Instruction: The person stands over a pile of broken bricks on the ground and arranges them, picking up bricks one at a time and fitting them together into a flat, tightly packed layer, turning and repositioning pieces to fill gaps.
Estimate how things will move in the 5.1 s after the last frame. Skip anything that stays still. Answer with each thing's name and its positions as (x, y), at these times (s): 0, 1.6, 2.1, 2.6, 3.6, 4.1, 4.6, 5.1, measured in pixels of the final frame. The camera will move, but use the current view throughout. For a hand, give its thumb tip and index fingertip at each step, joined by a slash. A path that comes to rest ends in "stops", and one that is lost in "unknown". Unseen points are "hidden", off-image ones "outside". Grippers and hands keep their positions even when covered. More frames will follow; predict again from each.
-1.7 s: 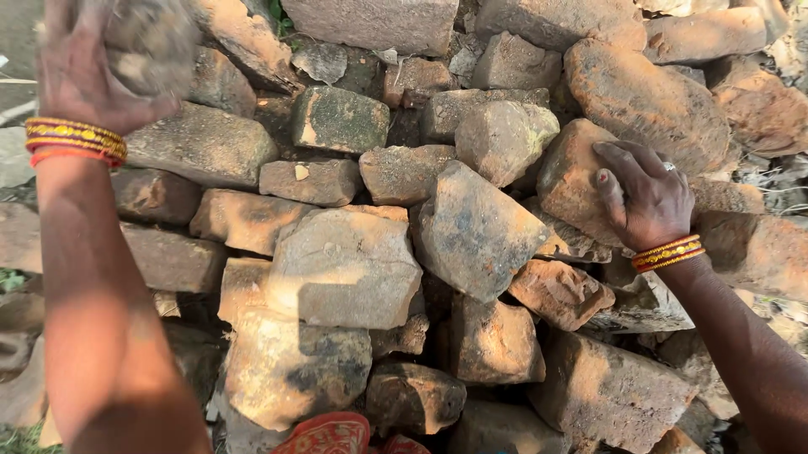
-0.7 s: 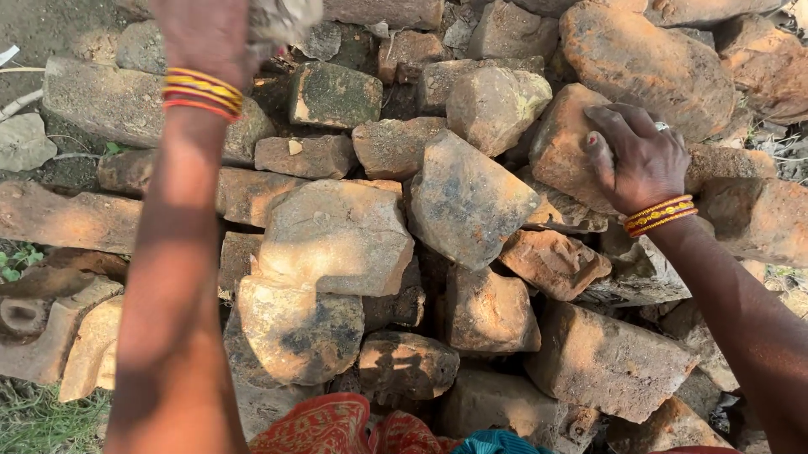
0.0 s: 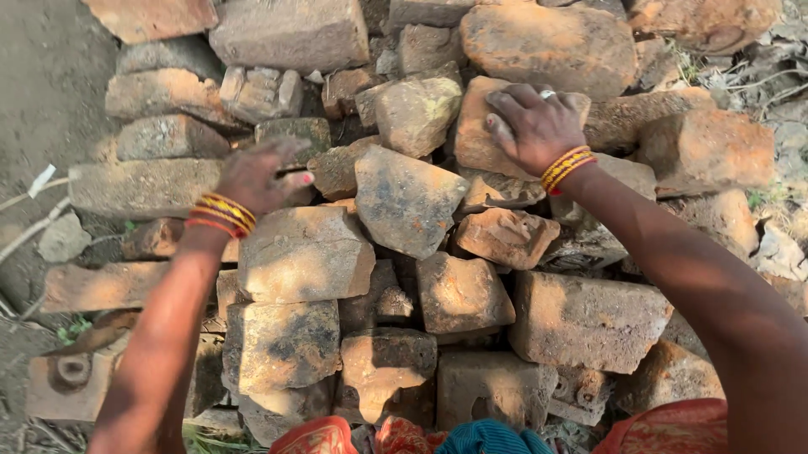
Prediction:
orange-brown half brick block: (710, 151) (670, 169) (663, 160) (653, 154) (630, 140) stops
rough grey-brown brick chunk: (717, 224) (717, 224) (717, 224) (717, 224) (717, 224) (701, 277) (743, 270) (714, 260)
left hand: (311, 181)/(306, 143) (412, 355)/(442, 316) (400, 345)/(433, 312) (410, 335)/(448, 301) (414, 336)/(447, 309) (411, 341)/(443, 314) (419, 343)/(454, 319) (411, 334)/(445, 307)
right hand: (492, 125)/(495, 99) (642, 215)/(665, 127) (633, 223)/(646, 135) unknown

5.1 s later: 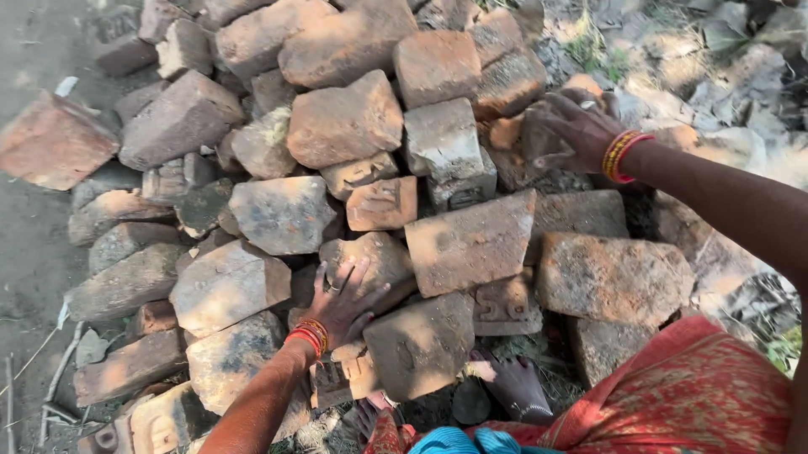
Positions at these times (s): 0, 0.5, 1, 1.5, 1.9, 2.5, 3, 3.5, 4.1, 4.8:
rough grey-brown brick chunk: (555, 132) (589, 122) stops
brown brick with pale grey face: (723, 170) (723, 170) (723, 170) (723, 170) (723, 170) (723, 170) (723, 170) (729, 172) outside (683, 177)
flat rectangular tan brick: (471, 243) (471, 243) (471, 243) (495, 229) (497, 208) stops
left hand: (370, 317)/(385, 282) (372, 313)/(387, 280) (372, 310)/(387, 278) (377, 309)/(395, 278) (380, 307)/(397, 275) stops
right hand: (546, 170)/(529, 112) (513, 297)/(456, 225) (483, 284)/(418, 241) (508, 291)/(446, 227) (535, 247)/(511, 176) (602, 332)/(547, 256) (792, 183)/(707, 143) (738, 225)/(674, 178) outside/(793, 167) (646, 234)/(676, 137)

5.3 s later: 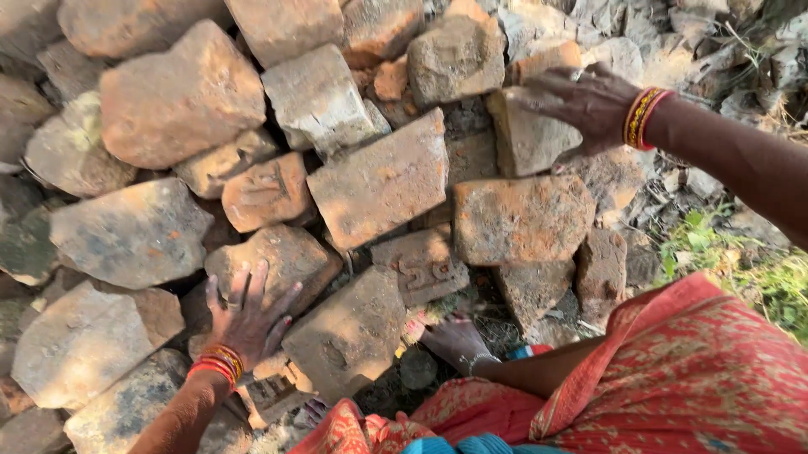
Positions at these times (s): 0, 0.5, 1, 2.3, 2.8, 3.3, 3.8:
rough grey-brown brick chunk: (456, 59) (456, 59) (440, 64) (433, 56) stops
brown brick with pale grey face: (537, 130) (519, 125) stops
flat rectangular tan brick: (380, 180) (380, 180) (380, 180) (370, 184) (375, 184) (360, 183) (360, 183)
right hand: (558, 172)/(509, 101) (479, 112)/(429, 28) (468, 101)/(402, 31) (413, 234)/(341, 168) (437, 219)/(357, 159) (385, 188)/(329, 120) (217, 166)/(117, 65)

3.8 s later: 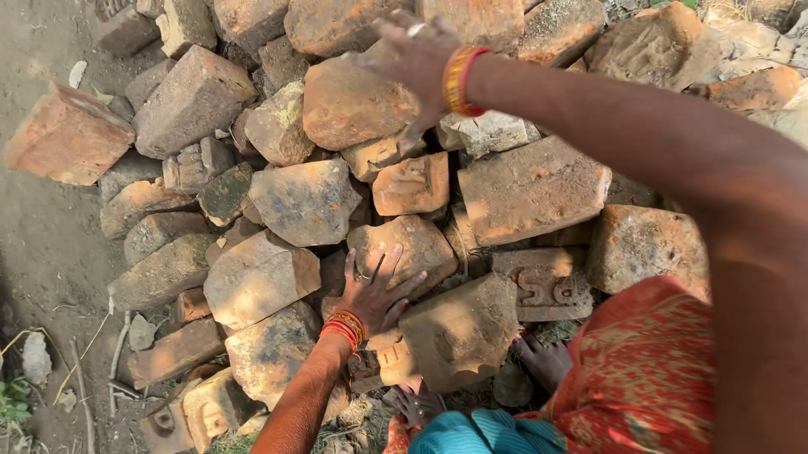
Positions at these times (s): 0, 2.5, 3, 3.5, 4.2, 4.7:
orange-brown half brick block: (477, 23) hidden hidden hidden outside outside
whitish square brick piece: (490, 129) (490, 129) (490, 129) (490, 129) (470, 107) (469, 89)

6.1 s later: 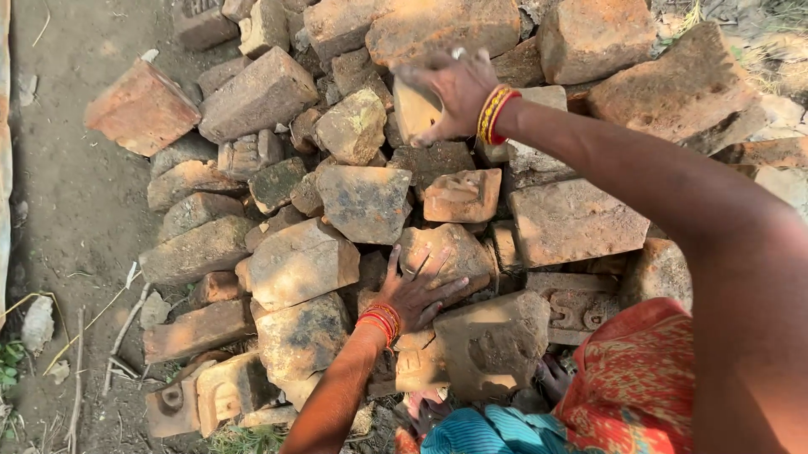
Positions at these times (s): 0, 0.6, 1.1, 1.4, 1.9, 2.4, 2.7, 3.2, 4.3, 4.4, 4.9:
small yellowish-tan brick piece: (420, 107) (450, 139) (443, 130) stops
flat blue-grey brick piece: (364, 202) (364, 202) (364, 202) (364, 202) (364, 202) (364, 202) (370, 201) (367, 197) (256, 190) (260, 194) (244, 199)
pale yellow-green brick chunk: (351, 126) (351, 126) (351, 126) (351, 126) (351, 126) (351, 126) (351, 126) (351, 126) (351, 126) (351, 126) (356, 102)
left hand: (438, 309)/(465, 279) (441, 309)/(468, 281) (443, 311)/(471, 281) (441, 310)/(468, 283) (442, 307)/(461, 276) (329, 239)/(368, 193) (355, 242)/(385, 173) (352, 245)/(400, 172) (288, 206)/(262, 179) (289, 198)/(262, 177) (380, 144)/(339, 70)
right hand: (414, 151)/(400, 71) (444, 217)/(408, 185) (491, 234)/(455, 167) (492, 226)/(451, 166) (518, 224)/(472, 188) (531, 230)/(522, 175) (522, 223)/(517, 173) (520, 217)/(515, 170) (523, 213)/(515, 171) (524, 212)/(516, 170) (525, 207)/(517, 163)

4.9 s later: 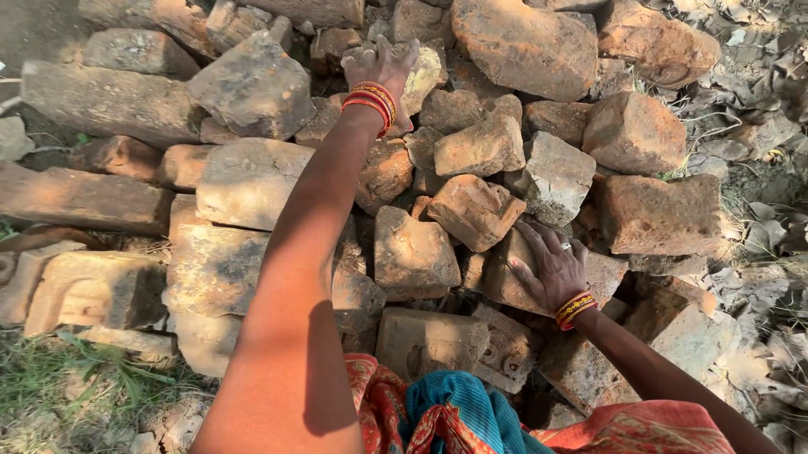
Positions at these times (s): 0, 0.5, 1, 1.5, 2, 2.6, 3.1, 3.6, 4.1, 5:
small yellowish-tan brick piece: (480, 146) (480, 146) (480, 146) (480, 144) (484, 130) (461, 146) (462, 154) stops
pale yellow-green brick chunk: (414, 78) (394, 104) (388, 169) (388, 176) stops
left hand: (407, 131)/(412, 37) (385, 151)/(399, 60) (372, 202)/(391, 152) (462, 175)/(481, 99) (484, 158)/(482, 85) (455, 175)/(474, 132) (411, 97)/(402, 55) (474, 143)/(484, 101) (406, 239)/(432, 199) outside/(313, 453)
right hand: (512, 263)/(522, 222) (510, 261)/(519, 219) (507, 262)/(515, 221) (507, 262)/(516, 223) (505, 263)/(517, 222) (505, 266)/(516, 225) (507, 265)/(517, 225) (508, 275)/(520, 233) (528, 317)/(534, 270) outside/(523, 423)

